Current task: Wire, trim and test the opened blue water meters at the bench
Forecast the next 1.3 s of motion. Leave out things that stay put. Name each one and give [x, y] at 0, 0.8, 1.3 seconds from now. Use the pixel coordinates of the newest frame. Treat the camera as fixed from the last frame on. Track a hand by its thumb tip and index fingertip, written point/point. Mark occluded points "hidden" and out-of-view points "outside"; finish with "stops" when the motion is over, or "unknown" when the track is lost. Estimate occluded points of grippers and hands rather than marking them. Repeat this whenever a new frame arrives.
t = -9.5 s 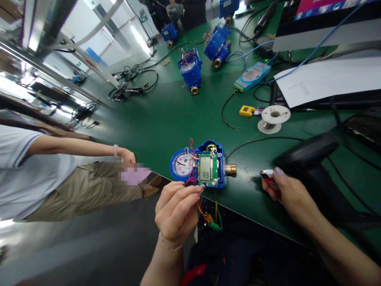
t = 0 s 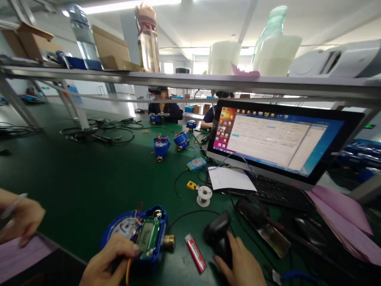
black barcode scanner: [220, 236] [198, 247] [194, 251]
right hand: [220, 254]/[224, 233] [208, 275]/[211, 269] [206, 277]/[207, 270]

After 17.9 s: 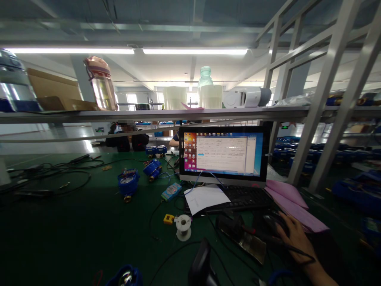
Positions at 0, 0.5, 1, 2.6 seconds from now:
opened blue water meter with LCD board: [124, 279] [124, 279] [124, 279] [102, 281]

